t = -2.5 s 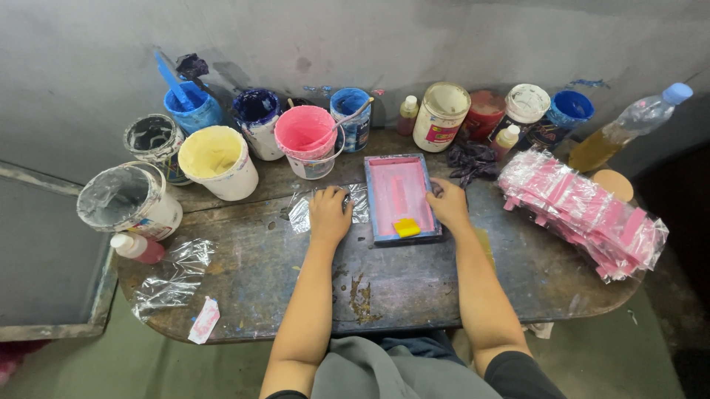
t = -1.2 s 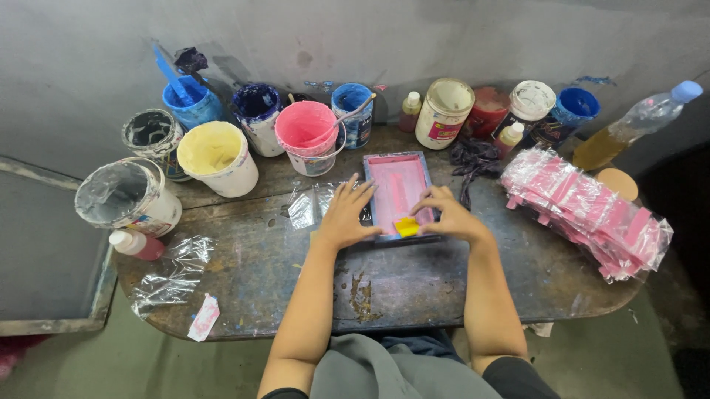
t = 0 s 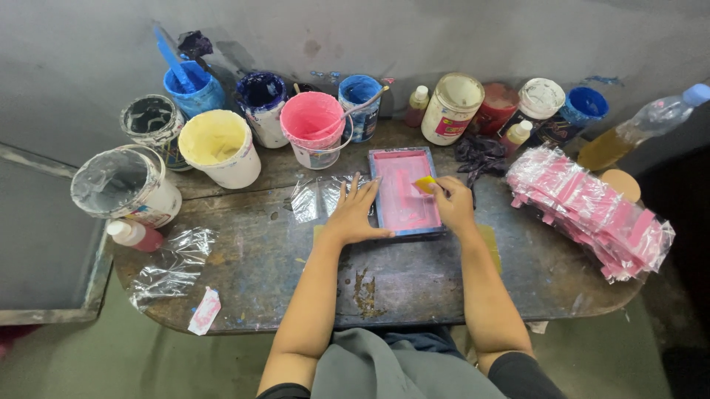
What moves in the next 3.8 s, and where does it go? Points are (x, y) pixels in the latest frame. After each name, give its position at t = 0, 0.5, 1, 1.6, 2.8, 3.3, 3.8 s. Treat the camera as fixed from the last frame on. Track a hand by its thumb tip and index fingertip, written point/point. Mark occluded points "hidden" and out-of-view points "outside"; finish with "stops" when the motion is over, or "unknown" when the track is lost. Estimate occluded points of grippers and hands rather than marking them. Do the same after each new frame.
small yellow squeegee: (425, 184) (419, 173) (406, 184) (417, 179) (418, 214) (414, 172) (407, 219)
left hand: (395, 240)/(382, 182) (392, 241)/(383, 178) (392, 239)/(383, 177) (392, 239)/(383, 180) (394, 236)/(379, 182) (393, 237)/(380, 185) (393, 237)/(378, 196)
right hand: (430, 183)/(427, 185) (424, 173)/(424, 170) (418, 191)/(409, 188) (429, 178)/(420, 175) (423, 223)/(421, 221) (415, 173)/(414, 169) (415, 221)/(410, 219)

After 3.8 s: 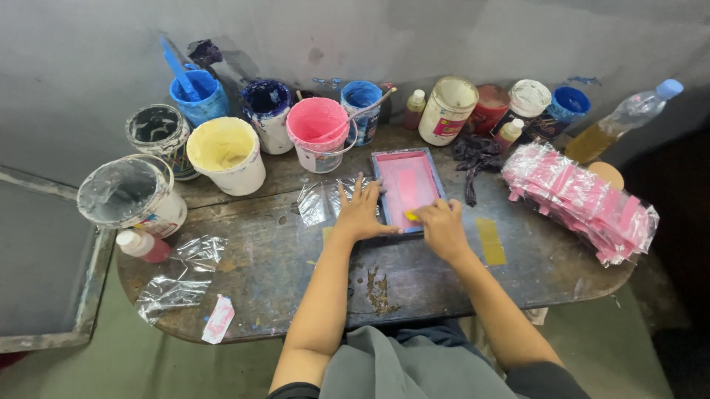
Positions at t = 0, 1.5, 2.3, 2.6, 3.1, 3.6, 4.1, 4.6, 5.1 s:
small yellow squeegee: (412, 216) (404, 159) (411, 219) (387, 159) (400, 215) (402, 160) (412, 215) (416, 161) (426, 213)
right hand: (419, 218)/(414, 217) (409, 158)/(400, 157) (421, 212)/(409, 214) (395, 162)/(385, 160) (412, 217)/(400, 216) (412, 159)/(399, 159) (428, 217)/(412, 216) (427, 163)/(413, 161) (441, 218)/(428, 216)

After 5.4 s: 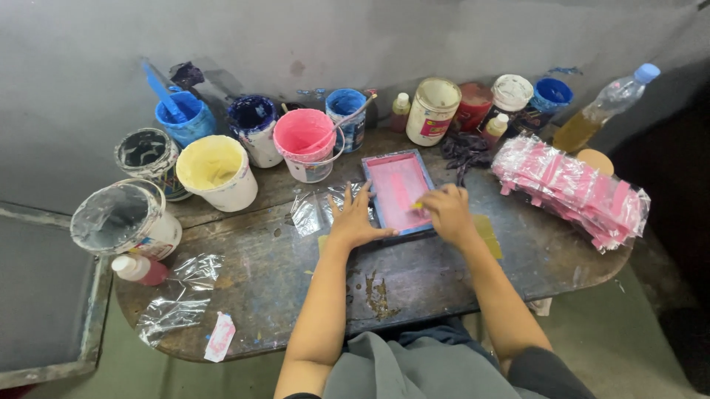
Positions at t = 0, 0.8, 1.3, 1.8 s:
small yellow squeegee: (418, 205) (421, 209) (413, 213) (396, 170)
right hand: (425, 199)/(417, 198) (434, 213)/(424, 212) (413, 217)/(410, 217) (398, 178)/(394, 173)

